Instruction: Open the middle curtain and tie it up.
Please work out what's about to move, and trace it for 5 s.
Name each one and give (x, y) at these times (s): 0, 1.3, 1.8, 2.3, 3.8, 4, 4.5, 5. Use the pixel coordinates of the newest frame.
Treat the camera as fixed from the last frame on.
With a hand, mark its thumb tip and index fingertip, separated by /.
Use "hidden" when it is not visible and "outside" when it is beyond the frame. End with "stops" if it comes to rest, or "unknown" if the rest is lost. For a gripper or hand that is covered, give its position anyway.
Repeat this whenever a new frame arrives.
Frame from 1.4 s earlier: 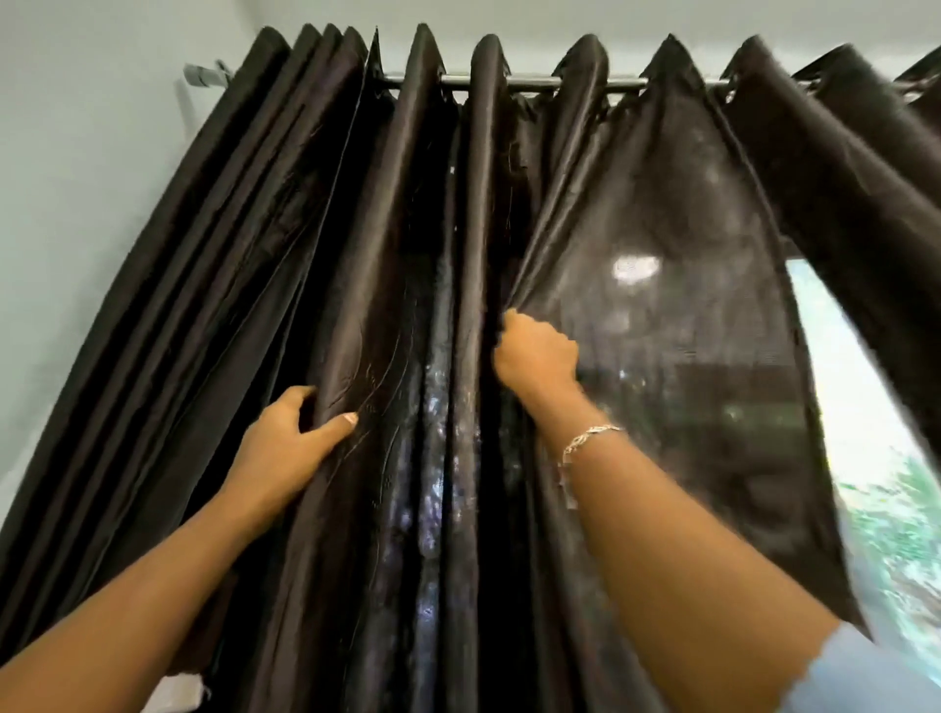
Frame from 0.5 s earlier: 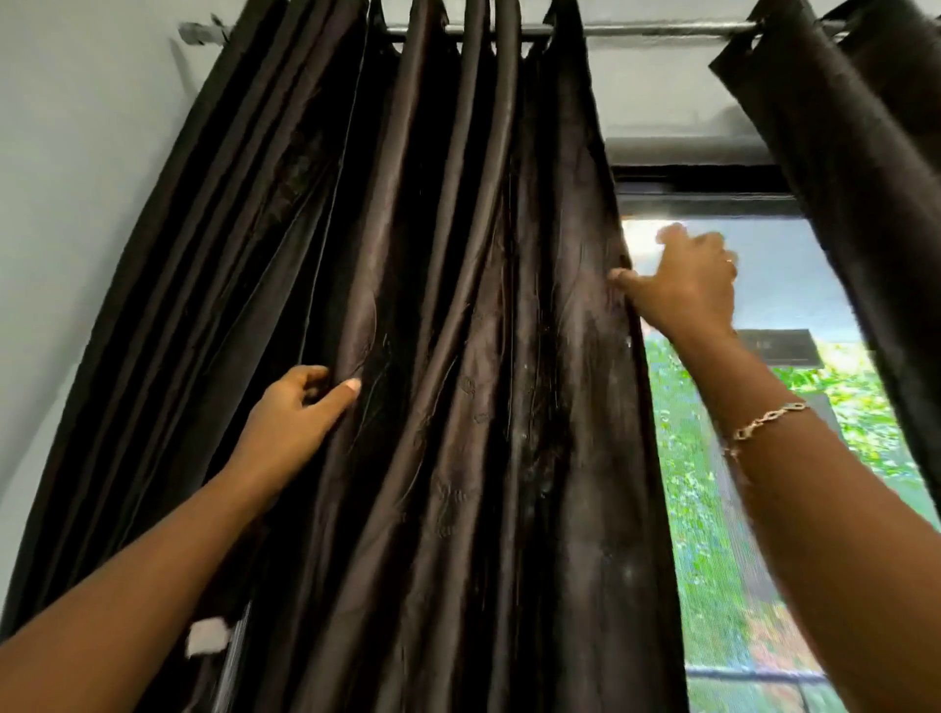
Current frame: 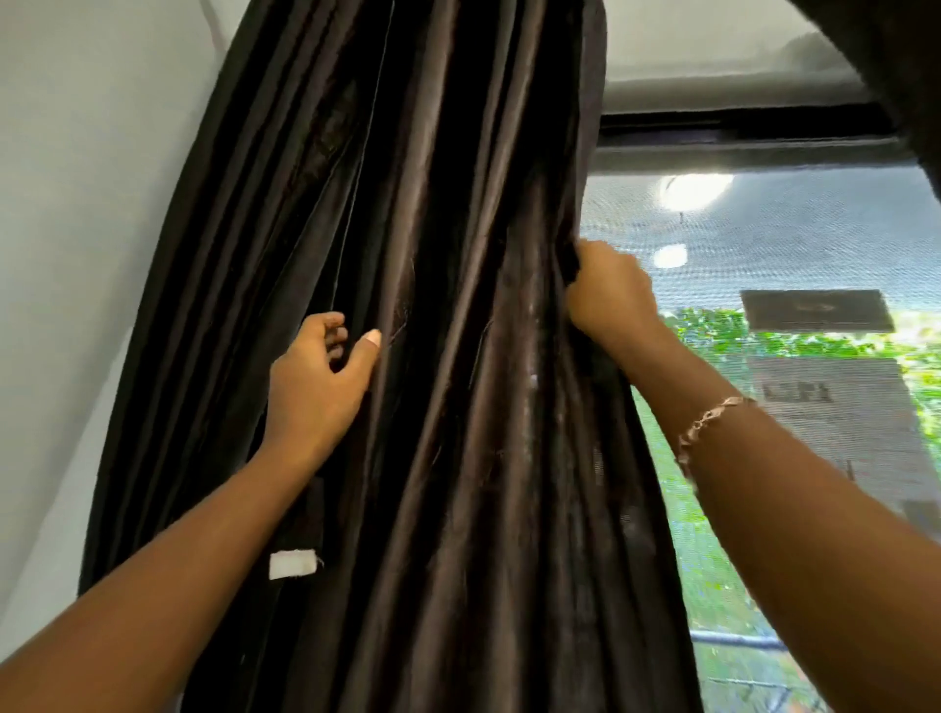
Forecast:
dark brown curtain: (470, 368) (481, 437) (464, 480) (451, 521) (444, 571) (431, 564) (416, 560) (415, 546)
left hand: (372, 326)/(342, 308) (557, 473)/(527, 413) (562, 569)/(545, 495) (583, 620)/(563, 535) (379, 576)/(330, 527) (459, 632)/(451, 542) (524, 643)/(514, 564) (346, 477)/(291, 474)
right hand: (577, 273)/(568, 265) (611, 380)/(609, 387) (592, 470)/(582, 473) (569, 494)/(574, 507) (533, 521)/(551, 553) (517, 514)/(518, 533) (493, 519)/(501, 538) (486, 527)/(509, 563)

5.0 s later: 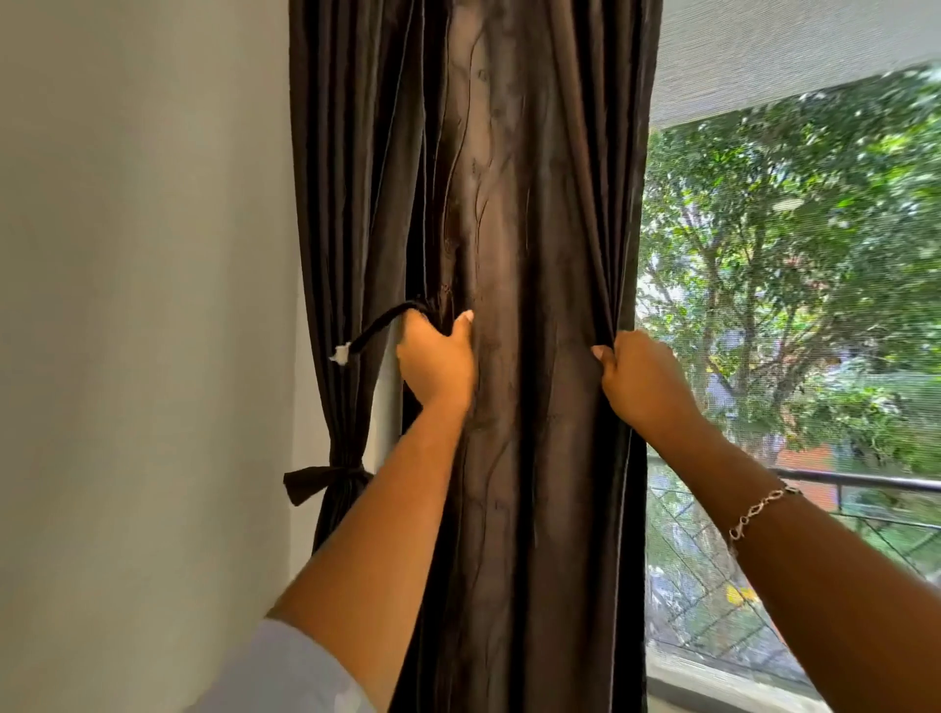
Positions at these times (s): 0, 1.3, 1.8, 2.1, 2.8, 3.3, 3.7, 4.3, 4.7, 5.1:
dark brown curtain: (529, 360) (574, 319) (572, 309) (572, 316) (555, 303) (541, 306) (538, 273) (527, 308) stops
brown fabric tie-back strap: (400, 310) (525, 312) (522, 288) (477, 285) (452, 281) (477, 281) (506, 266) (596, 310) (611, 312) (578, 275)
left hand: (464, 309)/(423, 313) (553, 329)/(551, 323) (559, 304)/(538, 310) (537, 305)/(522, 300) (508, 305)/(513, 301) (514, 302)/(499, 298) (546, 274)/(550, 280) (521, 305)/(519, 297) (525, 320)/(483, 273) (519, 362)/(546, 291)
right hand: (596, 343)/(618, 370) (569, 358)/(565, 353) (545, 381)/(549, 372) (601, 311)/(626, 284) (578, 306)/(562, 300) (579, 319)/(584, 302) (526, 343)/(540, 281) (565, 349)/(567, 318) (610, 354)/(578, 296) (610, 249)/(554, 271)

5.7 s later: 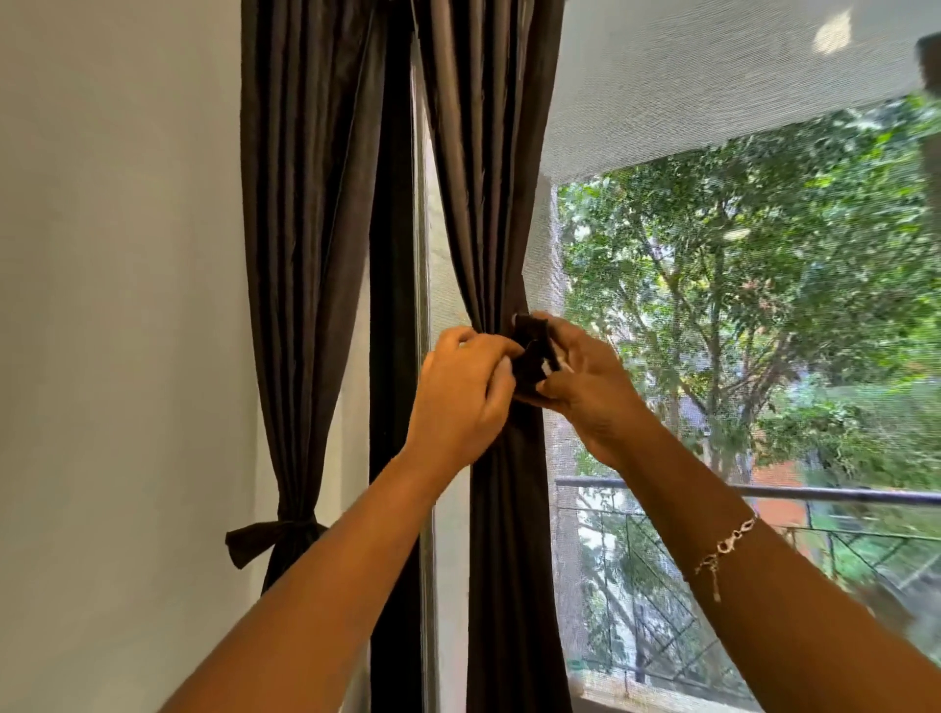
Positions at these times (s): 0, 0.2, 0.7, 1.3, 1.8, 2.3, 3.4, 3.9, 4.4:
dark brown curtain: (503, 323) (503, 311) (510, 352) (511, 365) (503, 383) (495, 385) (420, 344) (476, 366) (493, 377)
brown fabric tie-back strap: (529, 350) (529, 356) (520, 361) (523, 351) (527, 365) (505, 374) (411, 345) (463, 353) (482, 360)
left hand: (508, 355)/(516, 361) (547, 324)/(515, 356) (478, 351)/(511, 335) (510, 364)/(495, 328) (512, 359)/(512, 370) (509, 331)/(514, 370) (352, 360)/(360, 365) (435, 359)/(440, 363) (427, 355)/(442, 380)
right hand: (535, 390)/(514, 323) (537, 394)/(514, 318) (541, 389)/(541, 360) (514, 307)/(518, 326) (517, 307)/(514, 315) (531, 333)/(524, 375) (505, 393)/(499, 406) (486, 375)/(499, 357) (553, 366)/(544, 373)

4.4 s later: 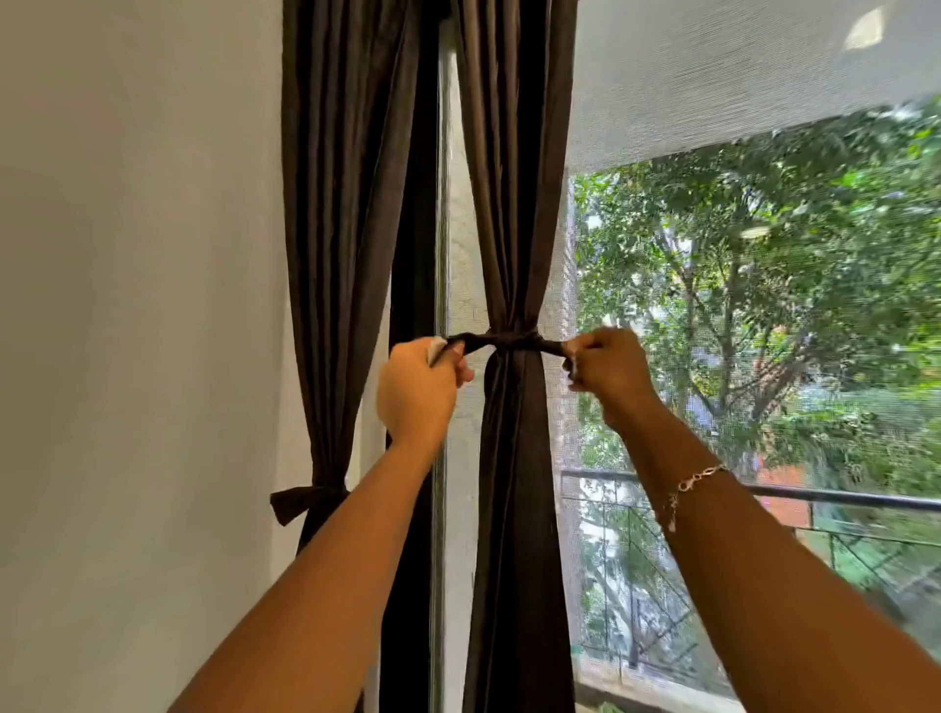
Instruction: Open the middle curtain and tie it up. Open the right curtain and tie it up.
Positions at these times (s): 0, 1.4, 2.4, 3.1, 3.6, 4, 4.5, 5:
dark brown curtain: (515, 360) (506, 236) (813, 68) (760, 214) (717, 493) stops
brown fabric tie-back strap: (512, 341) (735, 330) stops
left hand: (453, 337)/(467, 361) (534, 184)/(451, 152) (856, 106)/(875, 57) (931, 261)/(885, 154) outside/(902, 545) outside unknown
right hand: (572, 353)/(563, 359) (490, 142)/(544, 104) (849, 24)/(862, 13) (858, 153)/(856, 186) outside outside unknown

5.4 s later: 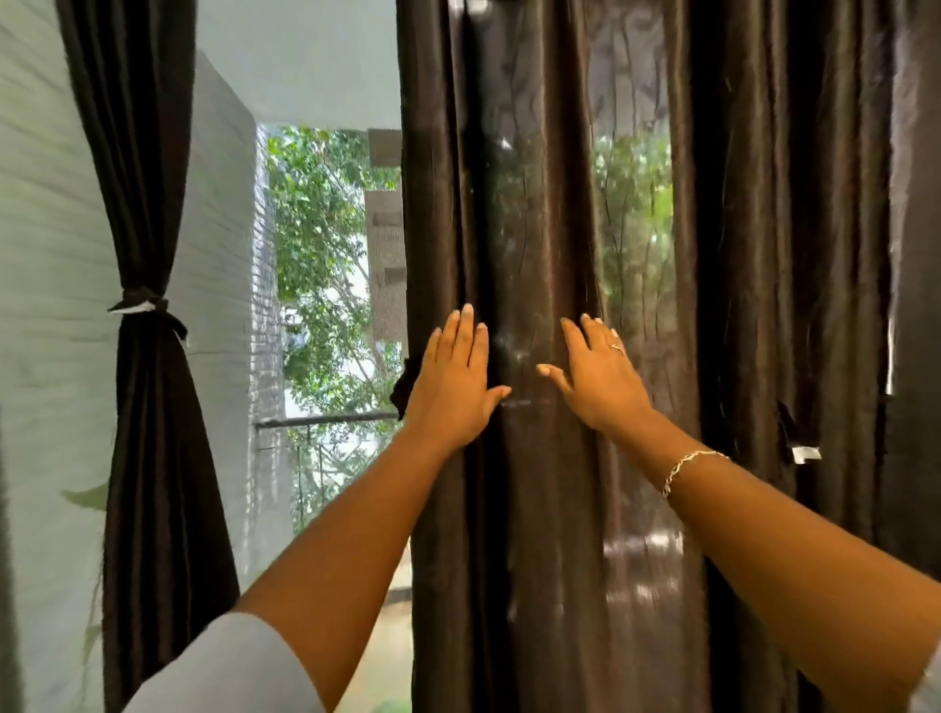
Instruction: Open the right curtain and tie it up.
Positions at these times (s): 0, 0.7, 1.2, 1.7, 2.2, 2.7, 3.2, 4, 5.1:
dark brown curtain: (551, 368) (520, 212) (453, 165) (365, 184) (404, 192) (417, 181) (396, 172) (417, 183) (398, 175)
left hand: (507, 377)/(477, 314) (459, 183)/(408, 140) (254, 176)/(260, 171) (148, 164)/(147, 160) (226, 160)/(224, 162) (241, 197)/(249, 204) (224, 200)/(229, 205) (269, 151)/(253, 181) (228, 180)/(237, 185)
right hand: (540, 360)/(567, 313) (507, 148)/(552, 119) (454, 136)/(490, 128) (379, 140)/(408, 140) (369, 138)/(435, 115) (394, 150)/(428, 138) (385, 142)/(392, 129) (283, 92)/(303, 104) (334, 105)/(345, 87)

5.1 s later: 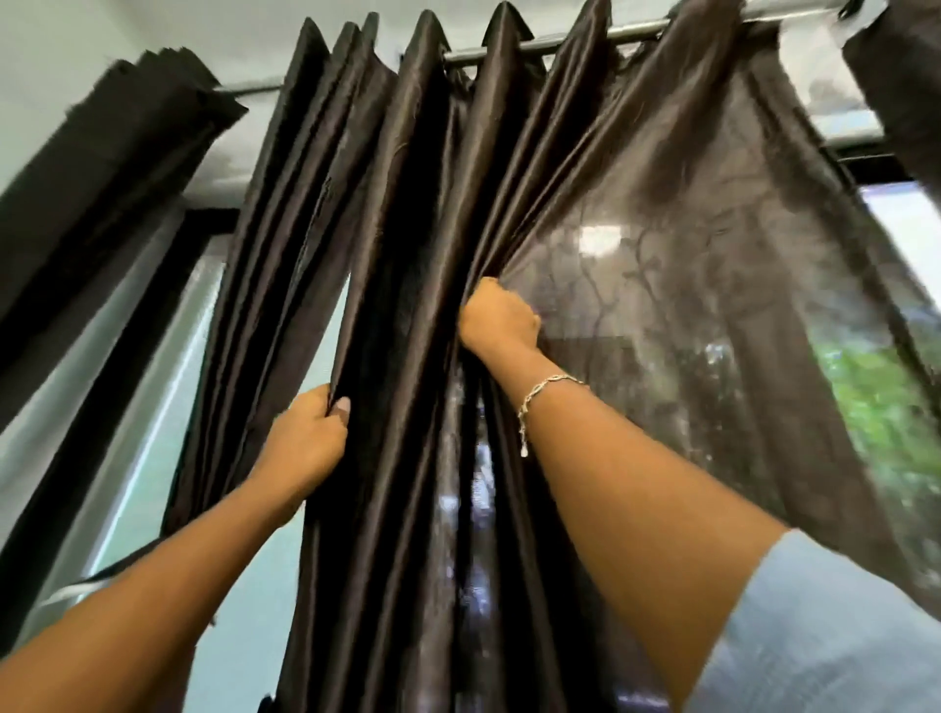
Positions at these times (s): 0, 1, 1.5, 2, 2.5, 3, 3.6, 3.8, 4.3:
dark brown curtain: (559, 382) (547, 402) (523, 402) (408, 402) (462, 486) (475, 643) outside outside outside
left hand: (341, 395)/(353, 400) (432, 405)/(406, 406) (408, 443)/(387, 413) (349, 462)/(372, 430) (332, 535)/(354, 495) (332, 639)/(294, 559) outside outside outside
right hand: (480, 307)/(494, 290) (638, 292)/(661, 250) (618, 327)/(635, 324) (391, 280)/(396, 288) (505, 326)/(531, 311) (557, 505)/(592, 458) outside outside outside

